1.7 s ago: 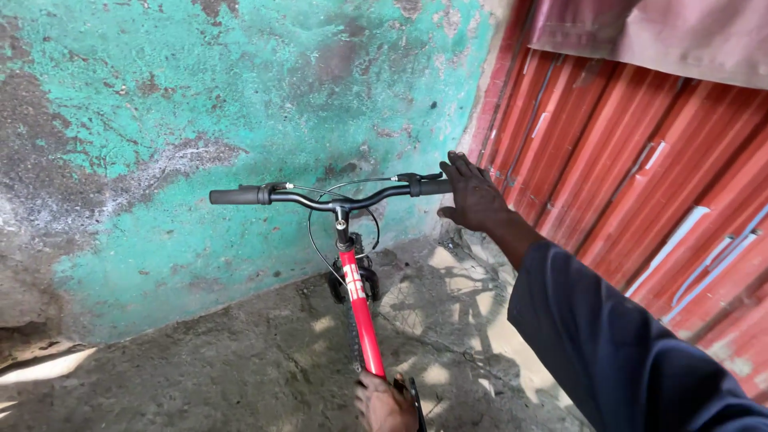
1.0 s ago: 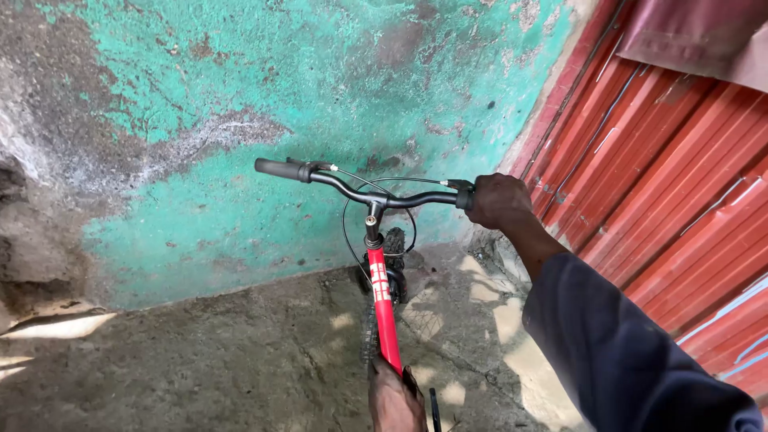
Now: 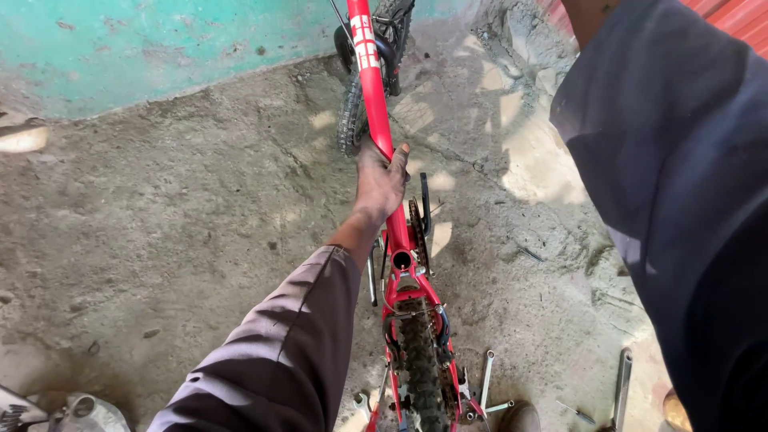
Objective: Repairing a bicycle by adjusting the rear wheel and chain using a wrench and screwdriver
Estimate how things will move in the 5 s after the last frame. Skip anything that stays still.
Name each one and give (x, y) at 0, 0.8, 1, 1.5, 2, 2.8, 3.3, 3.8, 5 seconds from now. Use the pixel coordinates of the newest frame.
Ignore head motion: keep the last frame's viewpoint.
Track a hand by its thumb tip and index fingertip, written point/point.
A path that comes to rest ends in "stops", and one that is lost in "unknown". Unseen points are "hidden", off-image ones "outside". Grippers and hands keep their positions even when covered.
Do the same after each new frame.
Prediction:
red bicycle: (383, 144) (405, 157) (418, 174) (384, 180) (389, 184) (414, 188) (414, 202) (429, 193) (478, 232)
red-handled screwdriver: hidden hidden hidden (433, 310) (433, 310) (444, 296) (491, 262) (470, 265) (361, 317)
left hand: (401, 146)/(392, 149) (429, 168)/(403, 150) (440, 192)/(424, 201) (389, 205)/(379, 203) (401, 200)/(382, 199) (418, 231)/(423, 233) (433, 240)/(408, 200) (453, 219)/(463, 238) (326, 297)/(321, 297)
right hand: (466, 71)/(474, 52) (493, 335)/(491, 318) (463, 383)/(455, 367) (492, 335)/(486, 340) (470, 352)/(466, 359) (428, 315)/(427, 313) (484, 283)/(487, 283) (474, 293)/(474, 276) (488, 362)/(501, 358)

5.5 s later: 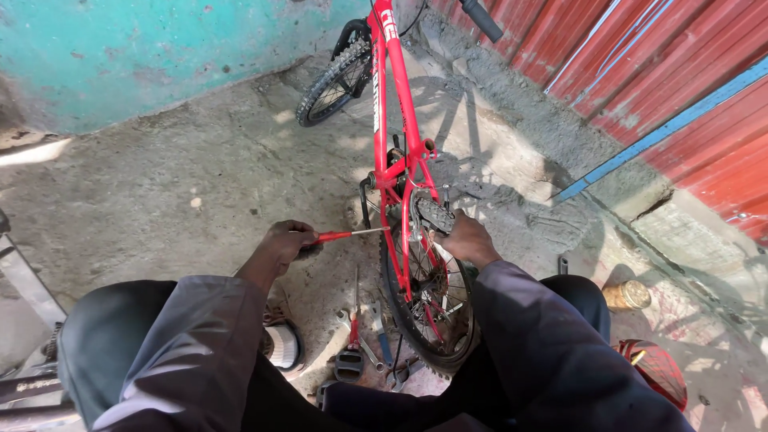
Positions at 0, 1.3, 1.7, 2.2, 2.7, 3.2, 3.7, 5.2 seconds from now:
red bicycle: (410, 132) (426, 136) (425, 138) (426, 138) (425, 135) stops
red-handled screwdriver: (340, 235) (373, 244) (378, 241) (378, 235) (378, 239) (370, 238) (373, 239) (379, 232)
left hand: (318, 232)/(314, 234) (353, 248)/(346, 249) (357, 243)/(354, 240) (359, 242)/(356, 237) (357, 246)/(354, 240) (348, 245)/(344, 244) (356, 248)/(352, 246) (362, 243)/(359, 238)
right hand: (433, 232)/(460, 213) (462, 254)/(486, 238) (461, 245)/(485, 231) (457, 245)/(481, 230) (459, 246)/(476, 234) (462, 230)/(480, 236) stops

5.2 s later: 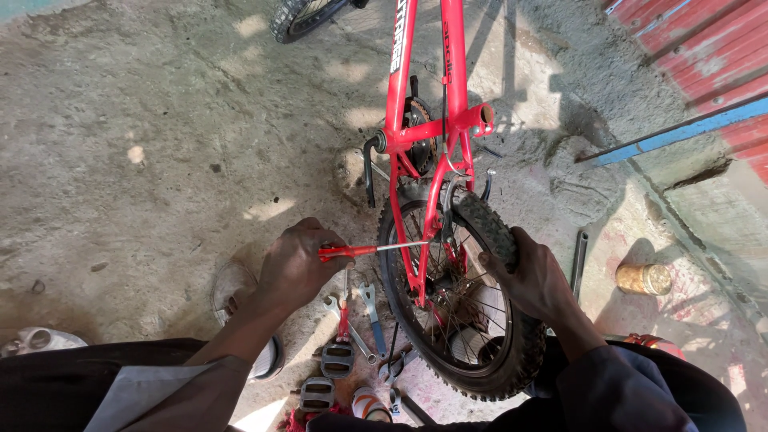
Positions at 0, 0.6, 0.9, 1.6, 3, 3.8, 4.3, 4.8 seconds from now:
left hand: (347, 263)/(344, 254) (353, 261)/(346, 254) (356, 257)/(339, 270) (345, 258)/(341, 249) (349, 259)/(339, 258) stops

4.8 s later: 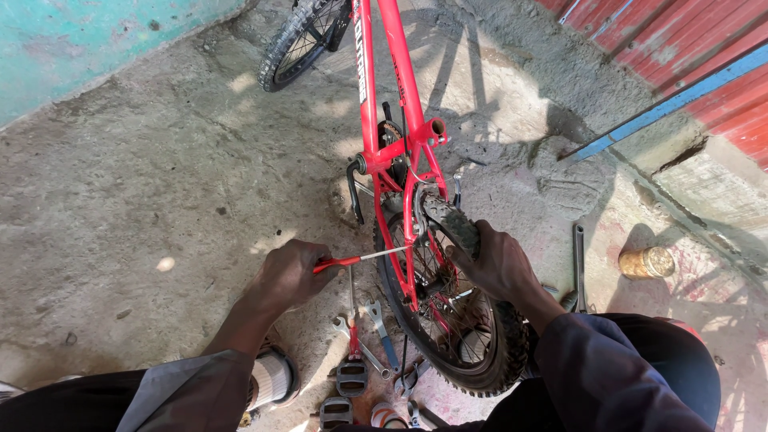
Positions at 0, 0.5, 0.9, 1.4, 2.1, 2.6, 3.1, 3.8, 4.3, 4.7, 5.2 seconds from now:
red bicycle: (412, 108) (413, 109) (412, 110) (413, 112) (400, 107) (364, 111) (333, 114) (326, 111) (328, 101) (329, 94) (333, 104)
red-handled screwdriver: (358, 258) (358, 259) (358, 260) (359, 257) (351, 262) (278, 74) (323, 121) (306, 103) (314, 91) (316, 86) (322, 92)
left hand: (335, 272)/(328, 273) (336, 273)/(327, 273) (333, 277)/(328, 261) (334, 272)/(329, 264) (323, 264)/(315, 276) (292, 115)/(291, 133) (352, 140)/(347, 148) (338, 137)/(332, 147) (345, 131)/(342, 137) (347, 124)/(342, 132) (360, 130)/(346, 139)

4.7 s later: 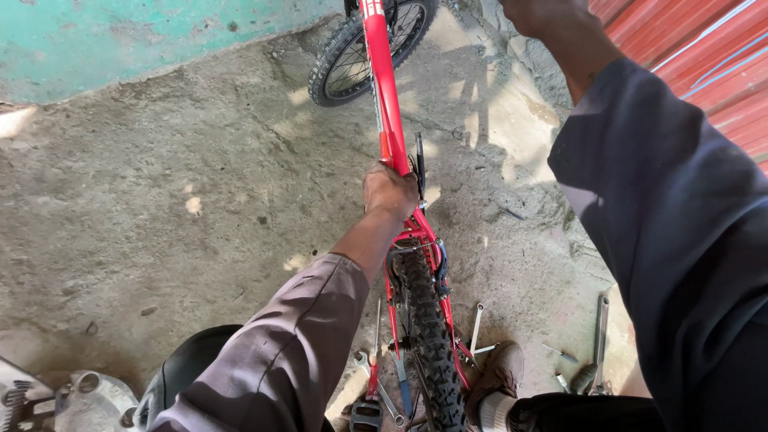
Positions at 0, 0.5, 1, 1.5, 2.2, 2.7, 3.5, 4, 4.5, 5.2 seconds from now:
red bicycle: (395, 144) (396, 153) (391, 150) (401, 152) (428, 155) (427, 165) (425, 168) (433, 158) (436, 159) (455, 159)
red-handled screwdriver: (384, 134) (389, 140) (410, 135) (413, 136) (398, 203) (419, 219) (399, 256) (349, 279) (355, 280) (371, 280)
left hand: (408, 177)/(399, 181) (419, 185)/(401, 189) (418, 181)/(411, 188) (421, 187)/(411, 187) (387, 243)/(376, 237) (400, 248)/(390, 256) (366, 267)/(360, 271) (319, 280)/(314, 270) (326, 285)/(331, 272) (337, 283)/(345, 269)

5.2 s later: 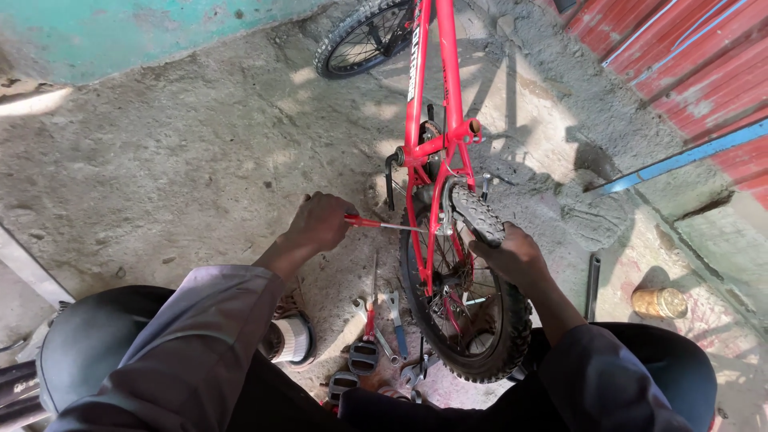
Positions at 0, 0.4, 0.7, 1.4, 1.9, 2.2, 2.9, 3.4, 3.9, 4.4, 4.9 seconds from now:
red bicycle: (454, 108) (471, 115) (474, 117) (475, 115) (472, 112) (473, 116) (458, 110) (430, 92) (403, 105) (402, 108) (405, 112)
red-handled screwdriver: (379, 223) (400, 227) (406, 227) (407, 224) (405, 221) (402, 226) (389, 228) (390, 81) (407, 103) (401, 99) (401, 98)
left hand: (349, 225)/(356, 215) (372, 227)/(376, 217) (376, 225)/(378, 214) (376, 219)/(384, 215) (379, 222)/(384, 219) (376, 228)/(378, 226) (366, 231)/(351, 225) (409, 126)/(396, 141) (426, 147)/(418, 145) (434, 143)/(406, 153) (428, 142)/(404, 155)
right hand: (470, 247)/(494, 246) (491, 247)/(517, 252) (496, 247)/(518, 250) (497, 247)/(516, 249) (492, 247)/(512, 246) (491, 251)/(510, 249) (474, 252)/(498, 252) unknown

